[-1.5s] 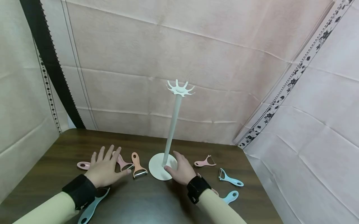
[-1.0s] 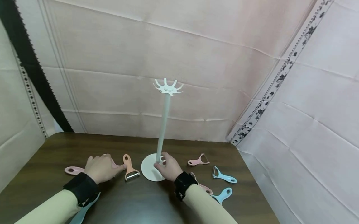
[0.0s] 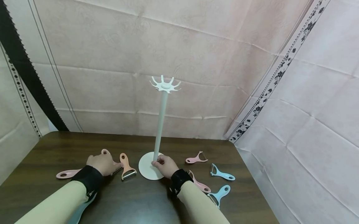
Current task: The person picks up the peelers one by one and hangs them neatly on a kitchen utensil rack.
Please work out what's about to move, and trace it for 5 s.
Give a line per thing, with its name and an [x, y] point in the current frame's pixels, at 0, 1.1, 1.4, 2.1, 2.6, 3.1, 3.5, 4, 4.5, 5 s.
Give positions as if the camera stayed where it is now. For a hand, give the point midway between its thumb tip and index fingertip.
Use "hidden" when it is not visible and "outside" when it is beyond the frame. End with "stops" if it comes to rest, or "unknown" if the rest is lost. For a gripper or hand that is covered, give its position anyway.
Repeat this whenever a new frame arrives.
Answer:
pink peeler with wide steel blade: [110, 157] [114, 154] [117, 150] [116, 149] [118, 139] [125, 126] [135, 101] [148, 93] [156, 87] [158, 93]
left hand: [113, 162] [110, 163] [113, 156] [112, 153] [111, 147] [123, 130] [134, 108] [148, 98] [155, 93] [156, 96]

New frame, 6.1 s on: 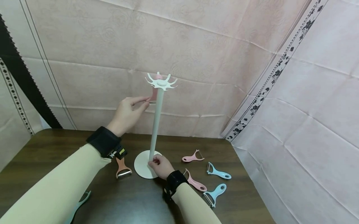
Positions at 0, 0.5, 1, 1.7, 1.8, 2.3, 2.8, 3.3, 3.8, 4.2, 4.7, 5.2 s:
orange peeler: [122, 166] [122, 166] [122, 166] [122, 169] [121, 170] hidden hidden hidden [127, 153] [123, 143] [124, 129] [125, 109]
left hand: [148, 101] [127, 126] [121, 153] [124, 165] [123, 166] [123, 165] [127, 165] [126, 164] [125, 157] [119, 150] [123, 132] [124, 113]

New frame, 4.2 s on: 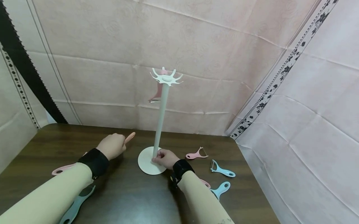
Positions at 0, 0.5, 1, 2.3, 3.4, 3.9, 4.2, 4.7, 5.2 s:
orange peeler: [127, 139] [128, 125] [129, 105] [146, 79] [147, 78] [147, 78] [149, 79] [152, 86] [152, 87]
left hand: [123, 147] [127, 129] [128, 109] [145, 87] [145, 86] [145, 85] [147, 85] [151, 92] [148, 95]

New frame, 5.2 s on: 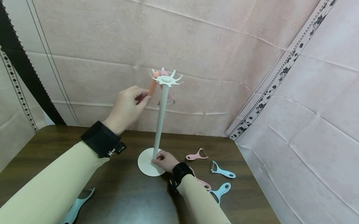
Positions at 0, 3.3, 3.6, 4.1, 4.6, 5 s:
long pink Y-shaped peeler: hidden [82, 156] [93, 142] [103, 126] [107, 118] [112, 114]
left hand: [149, 96] [73, 163] [85, 148] [94, 129] [98, 115] [106, 106]

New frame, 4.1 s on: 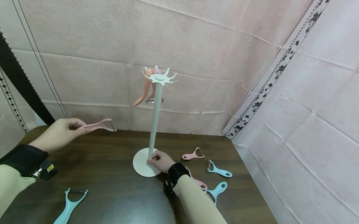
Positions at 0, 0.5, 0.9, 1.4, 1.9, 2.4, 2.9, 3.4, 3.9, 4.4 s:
long pink Y-shaped peeler: [96, 126] [99, 118] [105, 114] [111, 99] [119, 93] [133, 91] [137, 89] [140, 91] [145, 93] [145, 93]
left hand: [87, 129] [90, 115] [98, 106] [102, 89] [114, 79] [130, 75] [136, 71] [138, 75] [135, 83] [123, 106]

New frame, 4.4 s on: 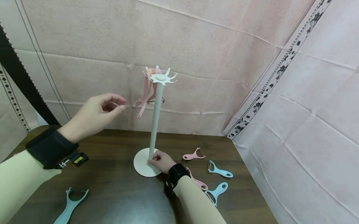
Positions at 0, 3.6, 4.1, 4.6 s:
long light blue Y-shaped peeler: [70, 207] hidden hidden [80, 199]

